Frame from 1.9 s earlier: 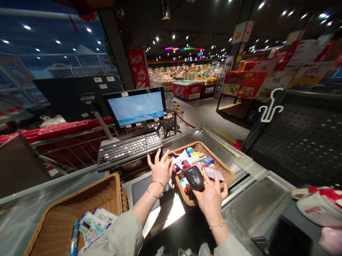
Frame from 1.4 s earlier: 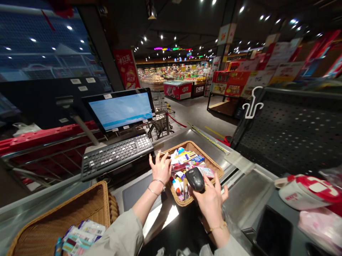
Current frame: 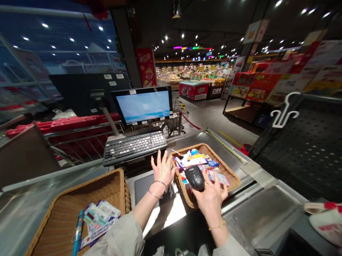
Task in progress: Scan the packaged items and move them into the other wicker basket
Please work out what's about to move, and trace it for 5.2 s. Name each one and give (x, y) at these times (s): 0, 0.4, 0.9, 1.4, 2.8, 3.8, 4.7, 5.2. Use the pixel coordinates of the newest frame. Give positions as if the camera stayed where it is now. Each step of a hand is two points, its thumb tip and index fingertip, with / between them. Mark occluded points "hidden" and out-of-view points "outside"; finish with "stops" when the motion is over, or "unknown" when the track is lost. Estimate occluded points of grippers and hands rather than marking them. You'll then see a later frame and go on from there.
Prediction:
black handheld barcode scanner: (194, 177) (171, 178) (149, 184) (137, 192) (141, 193) (141, 194) (143, 196) (143, 196)
light blue and pink flat packet: (97, 215) (97, 215) (97, 215) (97, 215) (97, 215) (98, 220) (90, 214) (96, 203)
left hand: (176, 166)/(173, 156) (153, 174)/(150, 165) (132, 189)/(127, 178) (103, 209)/(97, 197) (89, 220)/(92, 220) (88, 229)/(91, 219) (84, 225)/(85, 214) (92, 215)/(89, 206)
right hand: (193, 183)/(196, 181) (172, 185)/(173, 181) (153, 192)/(152, 188) (139, 200)/(140, 197) (141, 201)/(146, 197) (141, 203)/(145, 199) (145, 204)/(147, 198) (147, 205)/(148, 200)

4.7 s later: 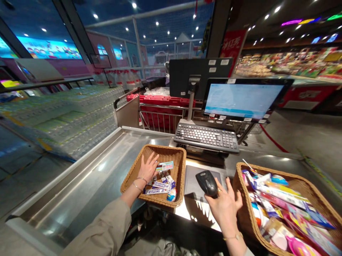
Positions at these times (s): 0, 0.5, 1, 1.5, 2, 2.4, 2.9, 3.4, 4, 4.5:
black handheld barcode scanner: (207, 183) (209, 184) (210, 184) (206, 184) (205, 183) (205, 182) (207, 181) (214, 183) (236, 191) (262, 202)
light blue and pink flat packet: (165, 166) (173, 163) (186, 163) (193, 164) (196, 164) (197, 164) (198, 163) (205, 164) (227, 168) (252, 176)
left hand: (158, 170)/(160, 164) (167, 169)/(166, 161) (178, 168)/(178, 161) (184, 169)/(184, 161) (186, 169)/(187, 160) (187, 168)/(188, 159) (188, 168)/(190, 159) (194, 167)/(196, 158) (213, 170)/(215, 161) (233, 175)/(236, 165)
right hand: (208, 192)/(210, 188) (211, 194)/(212, 190) (216, 196)/(214, 190) (213, 195)/(210, 187) (213, 194)/(210, 188) (213, 193)/(210, 187) (213, 192)/(211, 186) (221, 195)/(218, 187) (241, 204)/(239, 198) (261, 211)/(266, 207)

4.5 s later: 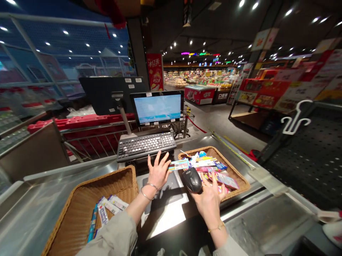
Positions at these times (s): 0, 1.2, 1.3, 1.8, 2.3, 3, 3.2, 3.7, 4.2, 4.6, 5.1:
black handheld barcode scanner: (192, 180) (229, 190) (230, 191) (221, 186) (185, 176) (154, 183) (152, 185) (152, 189) (155, 190) (159, 190) (160, 191)
light blue and pink flat packet: (179, 165) (210, 182) (211, 182) (212, 195) stops
left hand: (172, 170)/(172, 161) (206, 187)/(207, 177) (208, 187)/(209, 178) (205, 181)/(203, 169) (173, 174)/(169, 164) (120, 194)/(120, 185) (113, 201)/(113, 191) (105, 218)/(109, 208) (113, 212)/(118, 204) (119, 208)/(121, 203) (117, 203)/(120, 202)
right hand: (193, 187)/(195, 182) (230, 197)/(231, 196) (231, 198)/(232, 196) (223, 193)/(224, 191) (186, 182)/(188, 175) (156, 191)/(157, 186) (154, 193)/(155, 189) (153, 197)/(155, 196) (156, 197)/(158, 195) (159, 196)/(163, 192) (159, 197)/(164, 194)

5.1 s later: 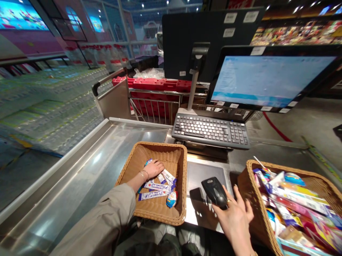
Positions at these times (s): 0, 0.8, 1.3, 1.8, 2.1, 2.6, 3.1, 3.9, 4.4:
black handheld barcode scanner: (214, 192) (212, 189) (219, 193) (221, 194) (223, 195) (219, 193) (213, 191) (215, 191) (216, 192)
white and purple snack bar: (168, 176) (167, 175) (168, 180) (167, 183) (166, 181) (165, 173) (165, 168) (187, 167) (199, 167)
left hand: (162, 169)/(164, 170) (160, 172)/(158, 169) (161, 183)/(160, 174) (160, 183)/(161, 178) (160, 182)/(160, 179) (157, 171)/(158, 169) (155, 170)/(158, 166) (176, 170)/(177, 165) (186, 171)/(187, 164)
right hand: (215, 200)/(218, 197) (212, 199)/(214, 196) (221, 203)/(221, 197) (222, 205)/(223, 198) (225, 207)/(226, 201) (222, 205)/(222, 198) (216, 204)/(215, 199) (220, 206)/(219, 201) (220, 207)/(219, 204)

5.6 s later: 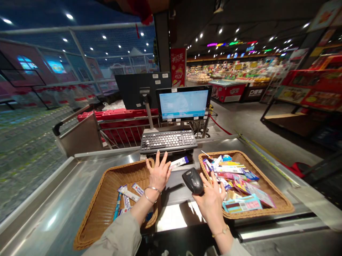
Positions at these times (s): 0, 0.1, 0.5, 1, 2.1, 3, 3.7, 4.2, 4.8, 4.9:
black handheld barcode scanner: (193, 181) (197, 181) (215, 182) (235, 187) (262, 197) (212, 178) (179, 179) (178, 184) stops
white and purple snack bar: (179, 162) (183, 161) (199, 160) (217, 162) (237, 168) hidden hidden hidden hidden hidden
left hand: (171, 168)/(172, 163) (174, 167)/(175, 162) (192, 164)/(192, 160) (207, 165)/(209, 161) (228, 171)/(229, 166) (191, 168)/(188, 159) (146, 182)/(144, 172) (130, 193)/(133, 183) (127, 200)/(133, 191) (128, 199)/(134, 192)
right hand: (198, 191)/(196, 185) (202, 191)/(200, 185) (216, 190)/(218, 183) (233, 193)/(237, 190) (260, 204)/(262, 204) (212, 185)/(214, 181) (181, 188)/(182, 183) (178, 191)/(180, 186) (176, 193)/(179, 190) (176, 193)/(179, 191)

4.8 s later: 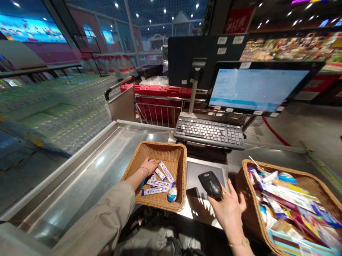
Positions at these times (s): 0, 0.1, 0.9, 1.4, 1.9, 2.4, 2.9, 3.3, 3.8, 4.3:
white and purple snack bar: (160, 174) (160, 174) (159, 172) (161, 167) (166, 161) (178, 160) (188, 164) (192, 165) (196, 166) (197, 166)
left hand: (154, 173)/(159, 167) (154, 172)/(160, 168) (158, 170)/(155, 168) (158, 166)/(157, 165) (159, 161)/(160, 160) (168, 161)/(168, 159) (178, 164)/(176, 161) (182, 165)/(180, 161) (185, 166)/(183, 161) (185, 165)/(184, 162)
right hand: (210, 191)/(212, 189) (210, 191)/(212, 189) (211, 190)/(213, 189) (209, 190)/(211, 187) (214, 192)/(213, 186) (216, 194)/(215, 188) (215, 195)/(213, 189) (214, 197)/(210, 192) stops

